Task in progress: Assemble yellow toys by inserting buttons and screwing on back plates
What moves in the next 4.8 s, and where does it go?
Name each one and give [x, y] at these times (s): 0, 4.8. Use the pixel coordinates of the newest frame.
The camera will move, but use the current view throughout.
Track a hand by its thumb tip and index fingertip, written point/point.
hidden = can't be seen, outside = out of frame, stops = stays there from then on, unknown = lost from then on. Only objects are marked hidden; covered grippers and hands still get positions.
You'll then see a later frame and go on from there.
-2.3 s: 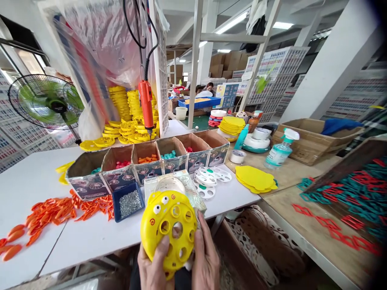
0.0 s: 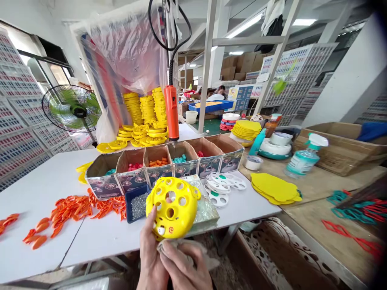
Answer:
yellow duck toy shell with holes: [172, 207] outside
left hand: [161, 208]/[164, 198] outside/[85, 273]
right hand: [182, 259]/[173, 246] [97, 220]/[99, 216]

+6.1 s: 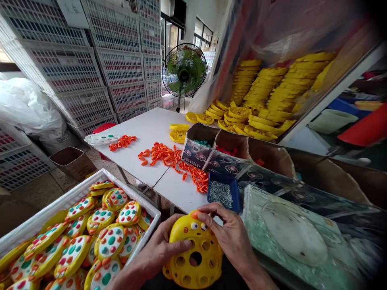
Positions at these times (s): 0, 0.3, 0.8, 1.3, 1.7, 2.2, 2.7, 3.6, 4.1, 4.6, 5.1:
yellow duck toy shell with holes: [193, 254] [195, 253] [196, 256] [197, 257] [198, 260] [197, 267] [186, 246] hidden hidden [155, 224] [166, 232]
orange plastic crest piece: [195, 214] [198, 218] [202, 228] [206, 232] [206, 234] [206, 241] [192, 211] hidden hidden [156, 192] [168, 195]
orange plastic beak piece: hidden hidden hidden hidden hidden hidden hidden hidden hidden [163, 179] [166, 206]
left hand: [192, 243]/[193, 223] [196, 247]/[197, 227] [201, 264]/[202, 239] [202, 266]/[203, 248] [202, 269]/[203, 247] [192, 275]/[199, 250] [180, 233]/[180, 213] unknown
right hand: [198, 213]/[198, 214] [202, 214]/[202, 219] [204, 229]/[205, 228] [204, 234]/[197, 229] [203, 234]/[200, 237] [209, 246]/[200, 243] [202, 218]/[191, 209] [166, 165]/[166, 162] [161, 162]/[162, 159] [167, 179]/[164, 178] [174, 206]/[168, 203]

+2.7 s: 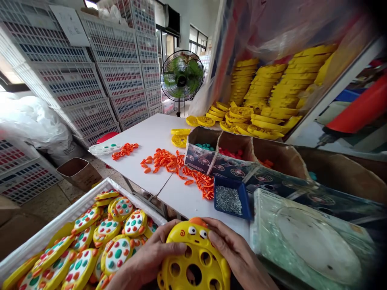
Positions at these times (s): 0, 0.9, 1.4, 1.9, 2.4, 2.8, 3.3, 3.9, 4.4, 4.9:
yellow duck toy shell with holes: [193, 262] hidden hidden [160, 237] [171, 246] [173, 243] [177, 249] [182, 255] [184, 258] [184, 264]
orange plastic crest piece: [198, 222] hidden hidden [160, 202] [172, 204] [175, 205] [179, 209] [184, 213] [187, 215] [188, 220]
orange plastic beak piece: hidden hidden hidden [166, 188] [170, 217] [172, 221] [184, 224] [187, 226] [186, 229] [188, 230]
right hand: [209, 229]/[197, 219] [168, 171]/[169, 169] [163, 169]/[165, 166] [169, 187]/[167, 186] [178, 216]/[172, 213] [179, 222]/[173, 220] [184, 226]/[182, 228] [189, 229]/[186, 221] [193, 231]/[188, 227] [193, 232]/[186, 217]

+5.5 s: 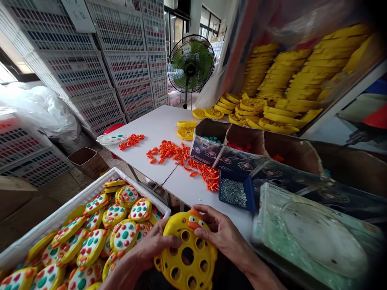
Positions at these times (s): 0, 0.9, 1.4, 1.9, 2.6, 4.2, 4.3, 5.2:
yellow duck toy shell with holes: [187, 252] [178, 235] [172, 220] [157, 209] [144, 219] [150, 237] [152, 232] [145, 211]
orange plastic crest piece: [194, 213] [184, 200] [182, 190] [177, 192] [166, 215] hidden hidden hidden
orange plastic beak piece: [194, 226] [183, 210] [182, 199] [172, 197] [159, 216] [164, 244] [167, 243] [129, 202]
orange plastic foot piece: hidden hidden hidden hidden hidden [153, 206] [153, 203] [142, 239]
left hand: [181, 243]/[183, 222] [168, 216]/[175, 210] [151, 206]/[167, 205] [146, 197]/[147, 190] [138, 201]/[143, 197] [156, 223]/[156, 216] [156, 220]/[158, 212] [125, 196]/[134, 183]
right hand: [193, 228]/[191, 208] [197, 214]/[189, 202] [192, 209]/[191, 199] unknown

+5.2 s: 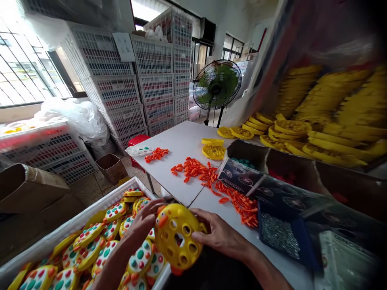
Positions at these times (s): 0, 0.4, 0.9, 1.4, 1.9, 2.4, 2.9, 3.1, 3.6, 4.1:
yellow duck toy shell with holes: [179, 237] [180, 233] [178, 239] [174, 220] [176, 217] stops
orange plastic beak piece: [163, 222] [162, 237] [161, 250] [161, 230] [163, 224] stops
orange plastic foot piece: [177, 271] [201, 253] [202, 251] [195, 225] [196, 226] [196, 226] [197, 226] [195, 226] stops
left hand: [159, 215]/[164, 200] [172, 220]/[174, 212] [176, 221]/[181, 210] [173, 204]/[175, 196] [176, 200]/[177, 195] stops
right hand: [193, 237]/[181, 214] [188, 223]/[186, 206] [185, 224]/[179, 210] [188, 184]/[184, 181] [181, 172]/[179, 168] [180, 169]/[177, 167] [182, 172]/[179, 170] [175, 170]/[173, 168] [170, 167]/[170, 166] unknown

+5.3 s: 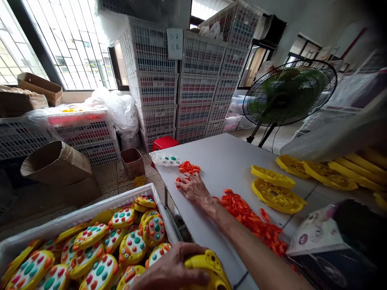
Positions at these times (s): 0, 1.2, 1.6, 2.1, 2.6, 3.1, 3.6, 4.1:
yellow duck toy shell with holes: [206, 272] outside outside outside outside outside outside outside
orange plastic foot piece: hidden [200, 201] [224, 247] outside [233, 242] hidden hidden hidden
left hand: [208, 289]/[210, 257] outside/[215, 267] outside/[214, 273] outside outside outside outside/[221, 289] outside/[221, 289]
right hand: [179, 187]/[173, 184] [203, 202]/[200, 200] [229, 247]/[219, 237] outside/[236, 285] [235, 248]/[229, 236] [218, 215]/[211, 207] [180, 192]/[181, 187] [182, 188]/[183, 183]

